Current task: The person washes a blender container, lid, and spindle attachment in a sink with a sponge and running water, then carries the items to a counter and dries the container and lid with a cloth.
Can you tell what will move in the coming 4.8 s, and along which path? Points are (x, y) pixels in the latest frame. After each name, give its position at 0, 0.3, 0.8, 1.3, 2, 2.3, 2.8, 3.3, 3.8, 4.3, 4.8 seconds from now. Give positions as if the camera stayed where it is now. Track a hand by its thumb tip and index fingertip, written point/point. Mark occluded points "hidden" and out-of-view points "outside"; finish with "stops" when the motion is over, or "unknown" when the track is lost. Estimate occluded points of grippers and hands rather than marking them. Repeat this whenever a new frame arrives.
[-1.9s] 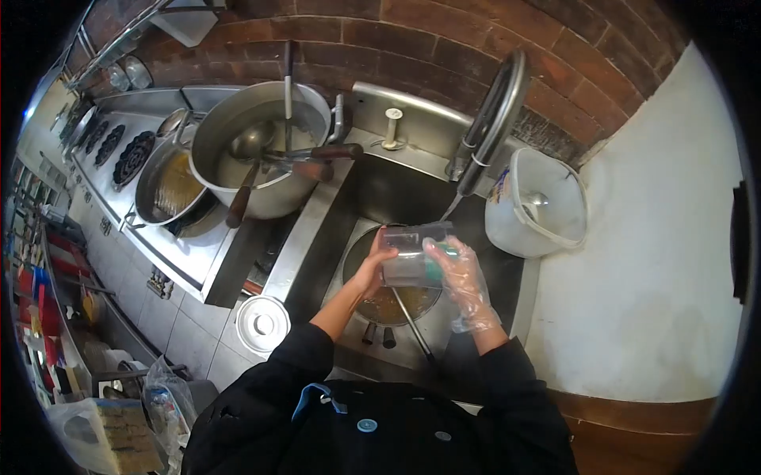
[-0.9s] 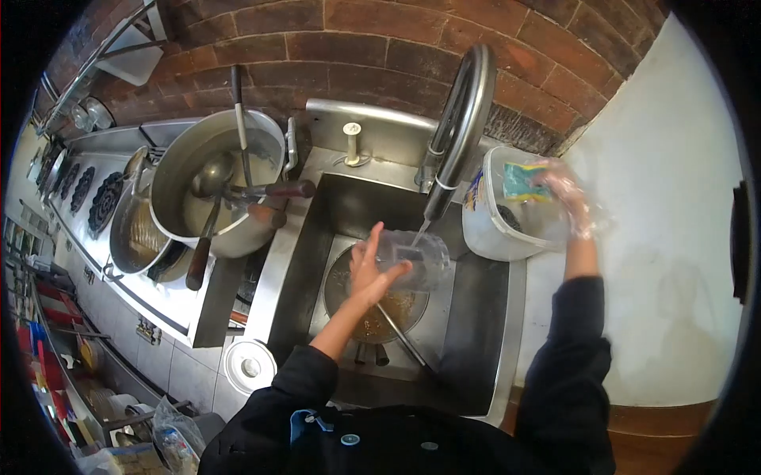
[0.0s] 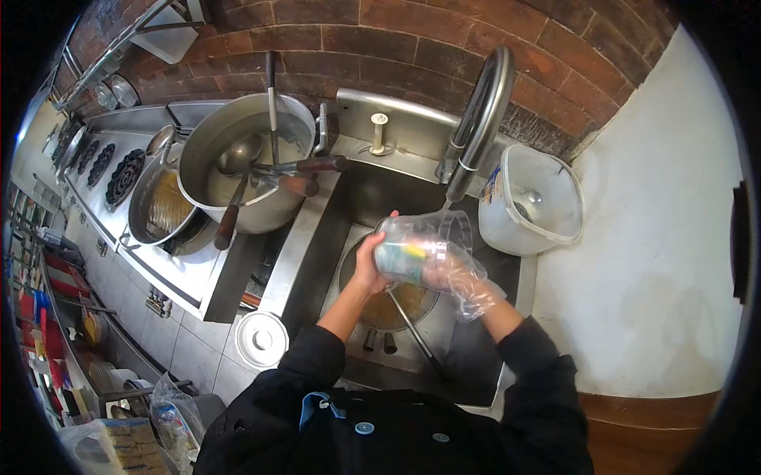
clear plastic blender container: (421, 246) (431, 261) (399, 250) (403, 257) (421, 272) (400, 247) (416, 258) (428, 246) (425, 250) (419, 266) (419, 240)
yellow and green sponge: (408, 255) (407, 262) (404, 272) (410, 261) (415, 254) (417, 252) (485, 222) (557, 188) (530, 210) stops
left hand: (382, 234)/(400, 218) (395, 240)/(421, 240) (365, 223)/(392, 236) (373, 240)/(392, 240) (386, 252)/(411, 258) (370, 234)/(398, 239) (389, 241)/(414, 243) (409, 225)/(410, 228) (433, 248)/(436, 248) (448, 219)/(450, 222) (419, 228)/(408, 200)
right hand: (406, 259)/(398, 243) (423, 267)/(410, 250) (406, 284)/(405, 251) (408, 267)/(404, 253) (411, 282)/(401, 274) (424, 248)/(412, 238) (457, 237)/(448, 235) (545, 188)/(559, 177) (450, 251)/(449, 243) (415, 275)/(419, 273) (436, 243)/(437, 242)

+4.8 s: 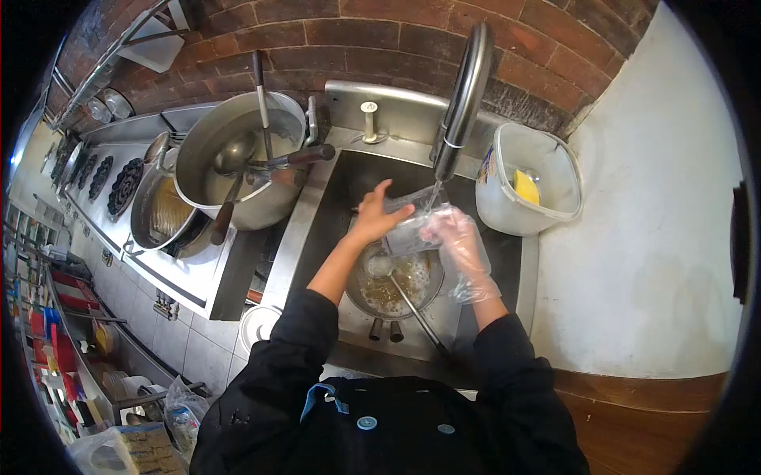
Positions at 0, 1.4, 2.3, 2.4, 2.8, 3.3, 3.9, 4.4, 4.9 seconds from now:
clear plastic blender container: (414, 223) (416, 245) (411, 225) (413, 223) (393, 227) (424, 242) (428, 213) (409, 225) (421, 243)
left hand: (413, 212)/(400, 184) (400, 202)/(408, 200) (400, 214)/(379, 192) (415, 231)/(390, 184) (371, 223)/(367, 209) (397, 228)/(407, 235) (420, 207)/(389, 194) (384, 212)/(398, 220) (385, 231)/(396, 251)
right hand: (431, 225)/(432, 225) (422, 254)/(426, 253) (449, 216)/(441, 220) (453, 216)/(442, 223) (439, 195)/(426, 195) (431, 182)/(433, 189) (420, 175)/(418, 179) (429, 196)/(430, 187) (422, 251)/(426, 252)

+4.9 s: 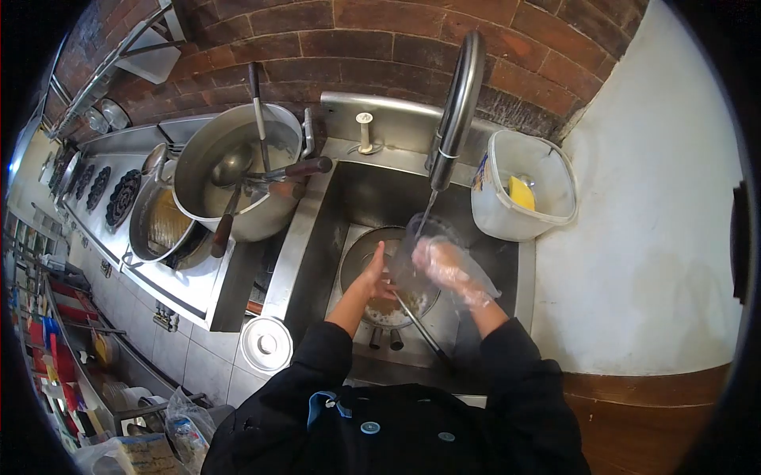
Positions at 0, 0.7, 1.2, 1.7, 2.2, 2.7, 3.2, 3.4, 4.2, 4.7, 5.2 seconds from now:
clear plastic blender container: (419, 252) (408, 260) (416, 236) (397, 231) (414, 276) (428, 244) (421, 246) (409, 245) (414, 237) (381, 265) (402, 243)
left hand: (383, 241)/(394, 260) (372, 260)/(374, 262) (415, 234)/(392, 196) (367, 222)/(389, 231) (446, 183)/(447, 203) (424, 210)/(430, 196) (372, 233)/(373, 238) (377, 220)/(381, 218) (385, 248)/(393, 254) (372, 255)/(373, 248) (381, 249)/(391, 246)
right hand: (420, 259)/(424, 260) (413, 255)/(414, 256) (449, 229)/(441, 233) (411, 245)/(409, 236) (413, 268)/(416, 271) (422, 262)/(421, 257) (423, 247)/(423, 254) (445, 227)/(441, 234) (414, 255)/(416, 252) (406, 261)/(409, 261) (420, 240)/(421, 236)

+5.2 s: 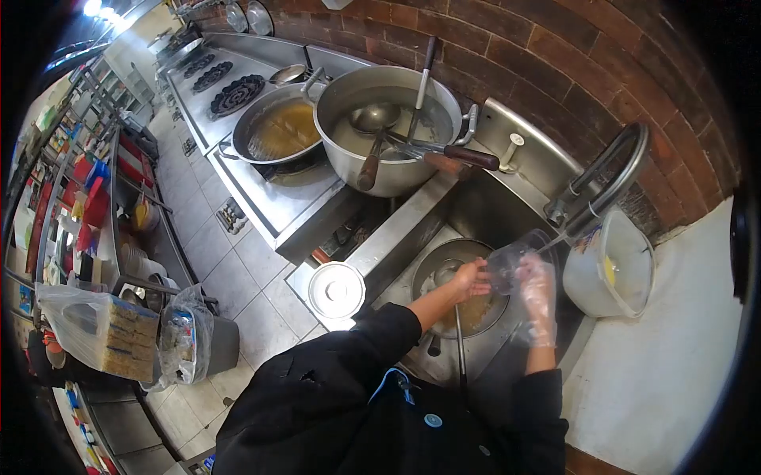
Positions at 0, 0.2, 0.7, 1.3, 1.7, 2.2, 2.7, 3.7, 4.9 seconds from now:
clear plastic blender container: (517, 264) (519, 273) (507, 284) (510, 314) (482, 310) (316, 220) (266, 199) (274, 195) (274, 195)
round white blender lid: (337, 290) (337, 290) (337, 290) (337, 290) (337, 290) (337, 290) (337, 290) (369, 277) (530, 277)
yellow and green sponge: (609, 272) (609, 272) (609, 272) (609, 272) (609, 272) (609, 272) hidden hidden (638, 229)
left hand: (483, 259)/(490, 262) (468, 268)/(477, 273) (482, 277)/(492, 284) (493, 294)/(496, 290) (453, 290)/(458, 292) (309, 241)/(310, 227) (272, 207)/(272, 200) (345, 248)/(348, 240) (527, 246)/(528, 264)
right hand: (524, 269)/(526, 266) (528, 278)/(527, 273) (539, 306)/(534, 300) (534, 317)/(514, 308) (518, 330)/(503, 322) (498, 327)/(490, 326) (473, 322)/(469, 321) (387, 279)/(387, 280) (632, 239)/(638, 238)

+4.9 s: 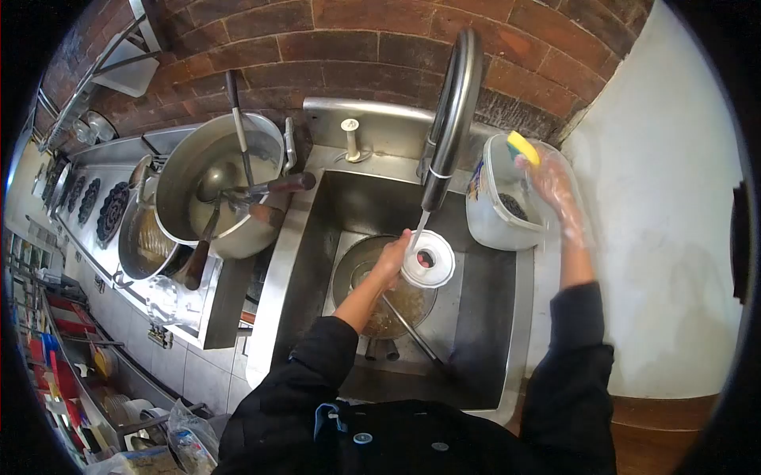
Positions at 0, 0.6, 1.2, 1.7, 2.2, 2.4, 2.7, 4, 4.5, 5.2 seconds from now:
round white blender lid: (426, 259) (423, 242) (416, 270) (414, 262) (418, 264) (414, 252) (410, 246) (435, 228) (417, 245) (421, 246)
yellow and green sponge: (522, 150) (422, 277) (451, 238) (406, 275) (420, 253) (442, 246) (415, 268) (457, 306) (448, 314) (438, 320)
left hand: (407, 229)/(421, 244) (416, 237)/(416, 232) (403, 238)/(411, 254) (407, 245)/(426, 248) (411, 234)/(430, 241) (399, 234)/(415, 237) (401, 235)/(410, 232) (437, 239)/(435, 227) (405, 271)/(416, 264) (415, 255)/(417, 239)
right hand: (521, 162)/(530, 155) (423, 269)/(425, 269) (452, 247)/(461, 245) (410, 289)/(412, 269) (430, 264)/(427, 255) (447, 254)/(444, 244) (424, 279)/(426, 261) (462, 318)/(464, 304) (451, 328)/(456, 311) (442, 334)/(446, 315)

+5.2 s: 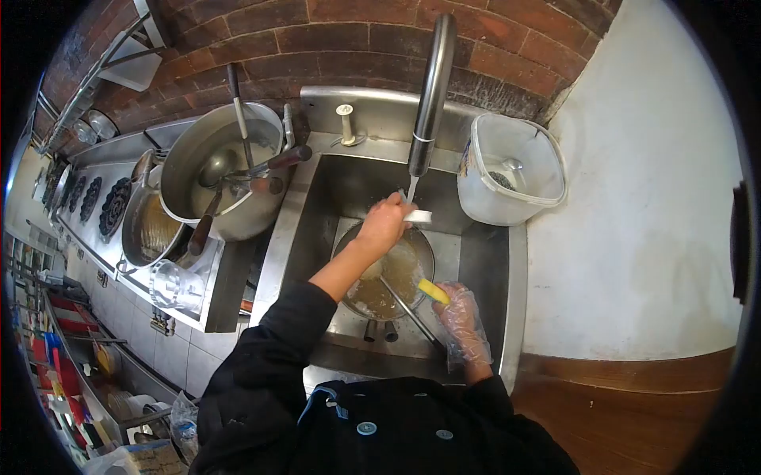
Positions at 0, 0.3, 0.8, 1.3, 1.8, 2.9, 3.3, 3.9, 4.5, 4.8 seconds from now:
round white blender lid: (413, 216) (377, 247) (297, 248) (280, 245) stops
yellow and green sponge: (433, 291) (436, 294) (427, 294) (422, 296) (514, 145) (437, 211) (412, 231) (423, 230) (432, 231) (435, 243)
cream blade spindle: (346, 123) (346, 123) (346, 123) (346, 123) (346, 123) (416, 236) (395, 208) (392, 231) (389, 227) (394, 222)
left hand: (407, 224)/(409, 209) (362, 232)/(363, 232) (283, 240)/(282, 240) (264, 240)/(258, 239) (361, 164)/(345, 145) (425, 244)/(423, 236) (405, 209)/(400, 207) (387, 217)/(395, 222) (377, 213)/(386, 217) (386, 210)/(391, 208)
right hand: (437, 305)/(440, 286) (440, 305)/(442, 287) (432, 307)/(434, 287) (423, 308)/(427, 290) (522, 157)/(522, 132) (450, 230)/(440, 215) (424, 245)/(418, 242) (436, 245)/(428, 231) (442, 246)/(435, 232) (438, 256)/(438, 240)

